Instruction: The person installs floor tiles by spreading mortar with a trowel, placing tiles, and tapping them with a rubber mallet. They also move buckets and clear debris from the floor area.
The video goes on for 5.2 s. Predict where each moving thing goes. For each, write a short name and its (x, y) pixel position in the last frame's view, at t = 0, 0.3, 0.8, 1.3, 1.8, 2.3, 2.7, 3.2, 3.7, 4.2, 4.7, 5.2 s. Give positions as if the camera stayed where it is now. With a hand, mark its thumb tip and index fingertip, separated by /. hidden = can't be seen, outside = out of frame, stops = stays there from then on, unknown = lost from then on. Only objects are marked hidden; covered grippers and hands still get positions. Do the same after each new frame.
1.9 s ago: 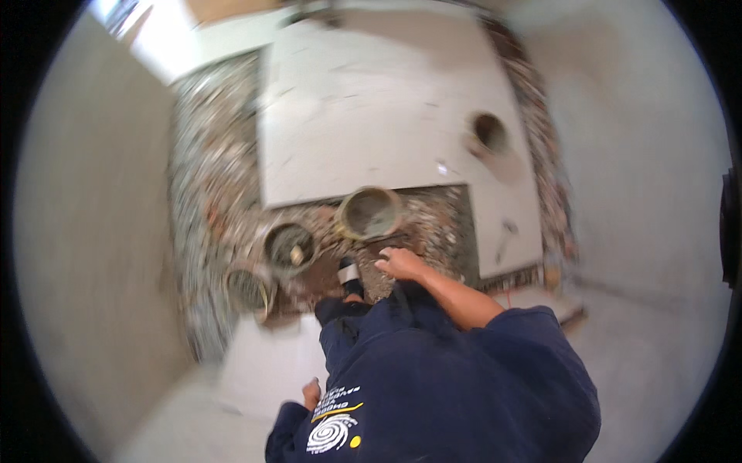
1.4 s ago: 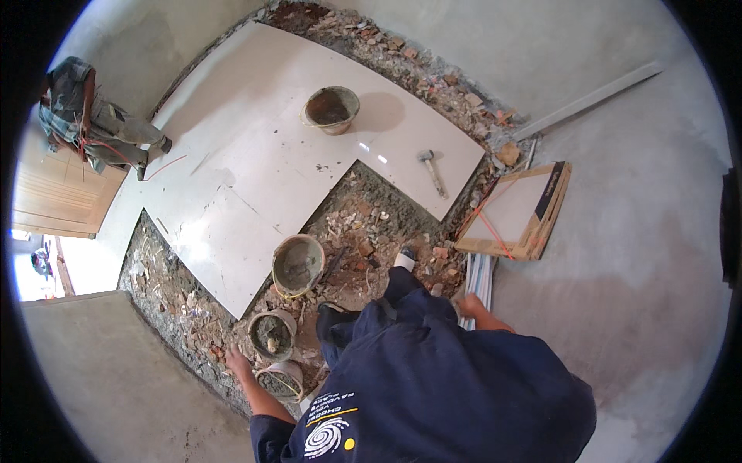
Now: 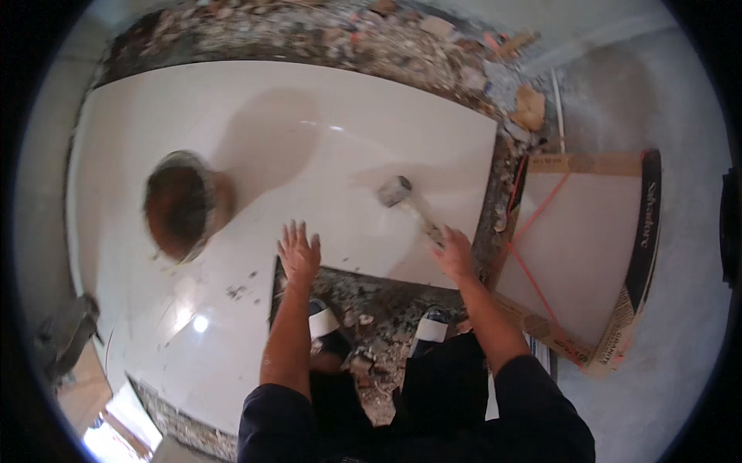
rubber mallet: (410, 206) (419, 185) (502, 169) (504, 169) (505, 166) (380, 154) (361, 157) (352, 162) (349, 171) (359, 184) (355, 187) (356, 192)
left hand: (313, 250)/(298, 234) (381, 171)/(376, 153) unknown
right hand: (433, 255)/(450, 234) (429, 213)/(437, 206) (502, 180)/(497, 183) (502, 181)/(499, 181) (505, 179)/(503, 179) (396, 183)/(399, 163) (375, 189)/(376, 165) (371, 190)/(369, 169) (364, 195)/(362, 176) (380, 206)/(381, 189) (378, 209)/(379, 191) (382, 226)/(387, 207)

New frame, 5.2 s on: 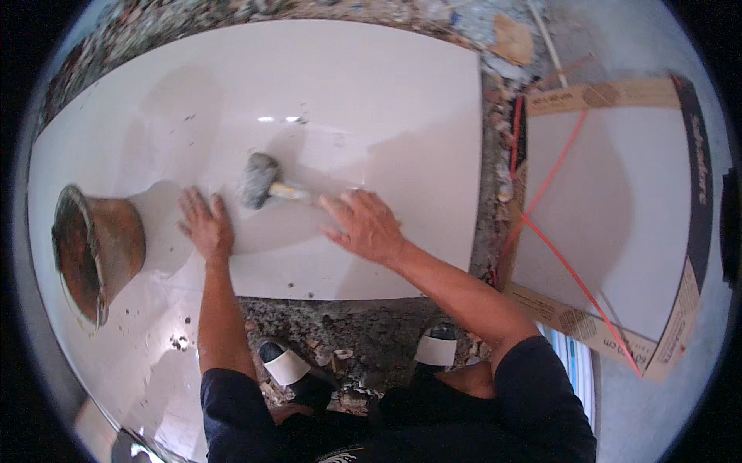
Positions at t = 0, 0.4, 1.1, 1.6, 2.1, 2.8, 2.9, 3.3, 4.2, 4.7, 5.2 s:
rubber mallet: (282, 189) (306, 195) stops
red brick fragment: hidden (481, 330) (481, 330) (481, 330) (481, 330) (481, 330) (481, 330) (481, 330) (479, 332) (497, 346) (511, 358)
left hand: (217, 199)/(191, 188) (196, 286)/(183, 271) outside outside outside outside outside outside outside outside/(431, 460) outside
right hand: (333, 233)/(334, 202) (519, 365)/(518, 361) (635, 374)/(633, 373) outside outside outside outside outside (488, 347)/(491, 332) (505, 350)/(510, 341) (352, 399)/(349, 390)

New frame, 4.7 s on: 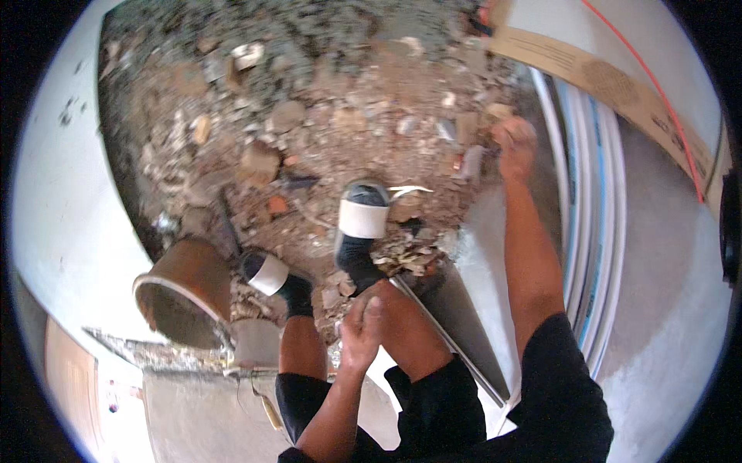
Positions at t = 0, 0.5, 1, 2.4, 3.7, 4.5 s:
red brick fragment: (487, 115) (504, 148) stops
brown rubble chunk: (260, 162) (251, 165) (364, 138) hidden hidden hidden
left hand: (375, 300)/(378, 292) (335, 314)/(339, 297) (314, 319)/(329, 299) (311, 338)/(325, 321) (325, 417)/(332, 410) (319, 445)/(330, 434)
right hand: (495, 129)/(502, 122) (262, 169)/(259, 152) (357, 146)/(378, 126) (335, 169)/(353, 153) (420, 449)/(444, 405) unknown

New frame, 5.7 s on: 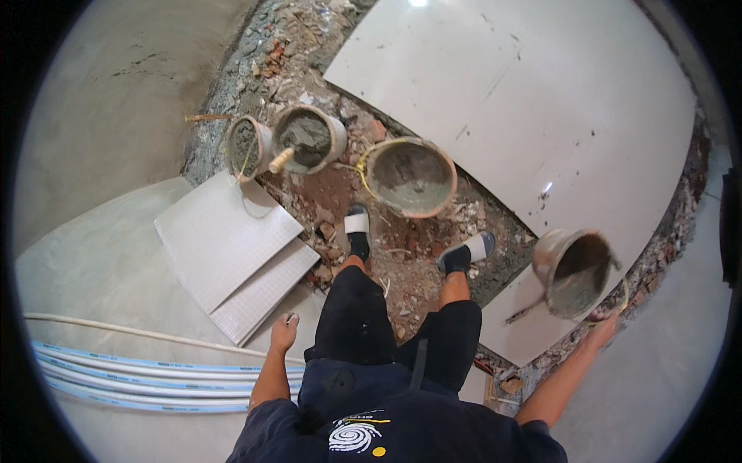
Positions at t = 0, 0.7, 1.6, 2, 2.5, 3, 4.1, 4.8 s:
near-empty orange bucket with yellow handle: (576, 273) (461, 264) (454, 263) (454, 263) (455, 255) (466, 264) (462, 273) (463, 274)
wooden-handled trowel: (283, 159) (283, 159) (333, 252) (417, 343) (479, 264) (457, 274) (452, 294) (442, 299)
left hand: (295, 315)/(292, 315) (263, 226)/(263, 228) (299, 277)/(300, 256) (362, 338)/(384, 313) (436, 231)/(427, 223) (448, 244)/(445, 237) (444, 254)/(446, 241) (440, 255)/(441, 239)
right hand: (619, 309)/(606, 314) (469, 298)/(464, 301) (347, 294)/(347, 289) (396, 347)/(397, 339) (466, 275)/(468, 272) (448, 297)/(453, 289) (439, 312)/(451, 301) (422, 309)/(435, 308)

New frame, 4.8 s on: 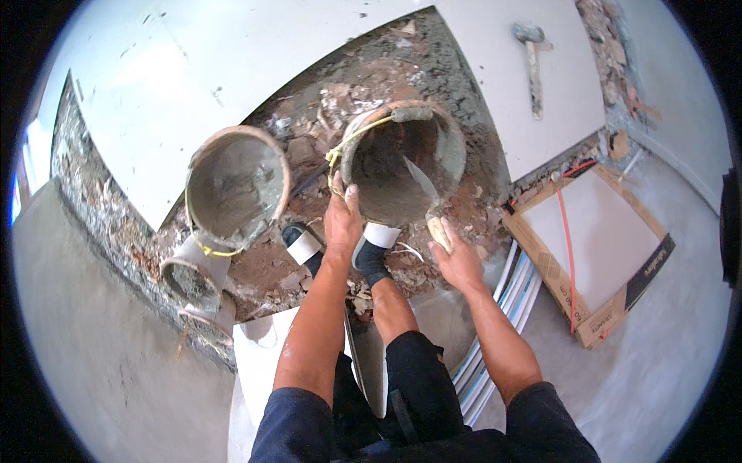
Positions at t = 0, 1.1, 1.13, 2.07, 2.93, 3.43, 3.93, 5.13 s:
near-empty orange bucket with yellow handle: (401, 162) (369, 158) stops
bucket full of mortar: (195, 275) (195, 275) (195, 275) (195, 275) (195, 275) (195, 275) (192, 284) (130, 276)
wooden-handled trowel: (432, 211) (413, 194) stops
left hand: (353, 188)/(336, 174) (240, 402)/(241, 396) (238, 407)/(241, 402) (299, 422)/(308, 413) (170, 412)/(173, 404) (188, 391)/(187, 384) (282, 435)/(291, 434) (286, 430)/(294, 426)
right hand: (433, 246)/(448, 220) (492, 353)/(494, 340) (489, 357)/(490, 344) (215, 239)/(253, 220) (294, 350)/(310, 339) (190, 319)/(204, 302) (175, 294)/(188, 302) (114, 296)/(115, 280)

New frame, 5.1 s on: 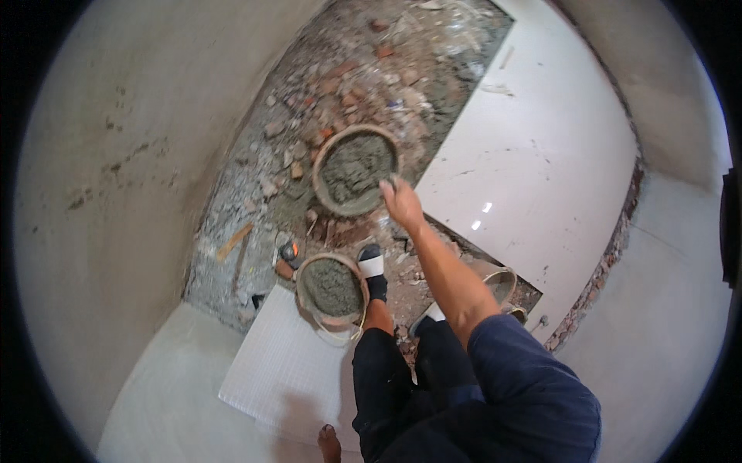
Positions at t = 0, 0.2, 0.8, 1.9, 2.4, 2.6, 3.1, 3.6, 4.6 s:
dark scrap piece: hidden (426, 248) (426, 248) (426, 248) (426, 248) (426, 248) (426, 248) (426, 248) (457, 293)
left hand: (331, 428)/(328, 426) (307, 402)/(303, 399) (349, 380)/(335, 372) (443, 358)/(430, 344) (428, 406)/(413, 399) (399, 414)/(385, 410) (414, 397)/(399, 389) (444, 330)/(436, 326) (442, 314)/(436, 316)
right hand: (384, 183)/(393, 177) (451, 278)/(453, 270) (495, 393)/(489, 390) (473, 406)/(466, 404) (518, 399)/(512, 399) (537, 384)/(532, 383) (518, 379)/(515, 376) (457, 286)/(460, 270) (464, 296)/(467, 291)

